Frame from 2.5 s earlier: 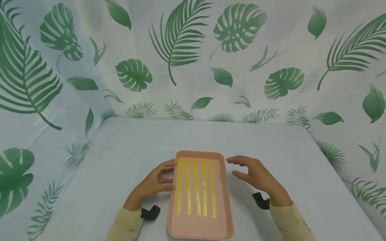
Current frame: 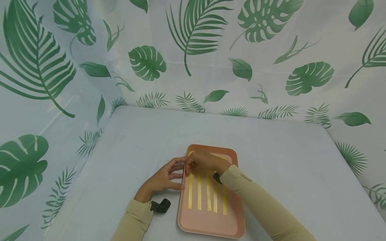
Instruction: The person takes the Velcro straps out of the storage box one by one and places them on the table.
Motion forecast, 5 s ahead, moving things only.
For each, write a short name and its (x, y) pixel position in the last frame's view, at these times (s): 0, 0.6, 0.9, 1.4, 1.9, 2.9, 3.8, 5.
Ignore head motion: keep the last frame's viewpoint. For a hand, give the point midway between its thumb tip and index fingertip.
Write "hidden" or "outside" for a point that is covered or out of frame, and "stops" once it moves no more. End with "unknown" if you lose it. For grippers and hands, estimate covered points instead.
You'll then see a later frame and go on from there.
yellow Velcro strap: (191, 181) (195, 182) (193, 175) (194, 153) (221, 143) (260, 166) (255, 182) (256, 181)
right hand: (194, 173) (199, 169) (198, 165) (207, 157) (228, 154) (264, 166) (258, 180) (254, 169)

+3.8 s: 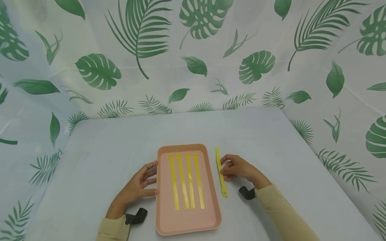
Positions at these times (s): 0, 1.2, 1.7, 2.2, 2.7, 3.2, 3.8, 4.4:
right hand: (226, 169) (221, 159) (211, 155) (201, 156) (190, 159) (182, 165) (176, 171) (178, 170)

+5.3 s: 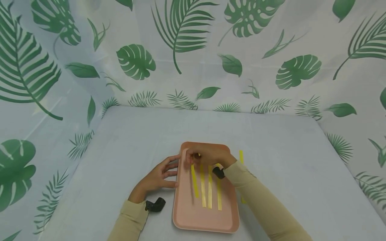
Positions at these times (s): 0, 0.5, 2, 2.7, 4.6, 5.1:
yellow Velcro strap: (194, 175) (189, 158) (228, 155) (246, 161) (258, 180) (257, 180)
right hand: (198, 163) (198, 158) (235, 152) (252, 160) (263, 178) (267, 175)

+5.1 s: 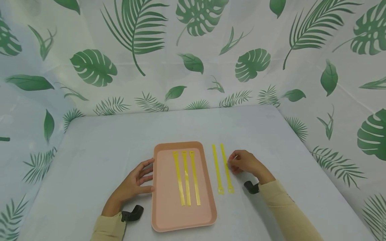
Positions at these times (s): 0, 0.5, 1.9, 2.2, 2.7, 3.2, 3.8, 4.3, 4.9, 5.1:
right hand: (235, 162) (230, 156) (198, 152) (191, 156) (184, 163) (181, 166) (181, 166) (183, 165) stops

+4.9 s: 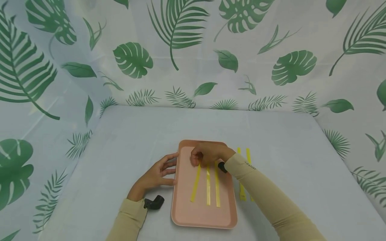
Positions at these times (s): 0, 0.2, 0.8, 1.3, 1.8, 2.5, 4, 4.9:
yellow Velcro strap: (197, 177) (196, 176) (195, 160) (197, 152) (197, 149) (204, 144) (227, 153) (243, 158)
right hand: (208, 163) (207, 162) (204, 156) (206, 151) (207, 149) (213, 148) (234, 152) (249, 156)

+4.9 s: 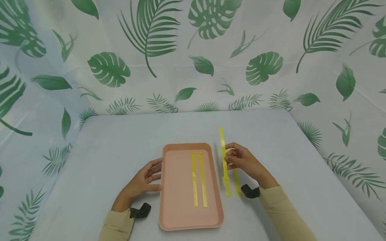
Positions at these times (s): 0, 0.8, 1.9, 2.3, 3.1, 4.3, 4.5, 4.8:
yellow Velcro strap: (224, 157) (237, 160) (244, 170) stops
right hand: (230, 154) (243, 158) (248, 167) (249, 169) (249, 162) (229, 152) (226, 152) (220, 152)

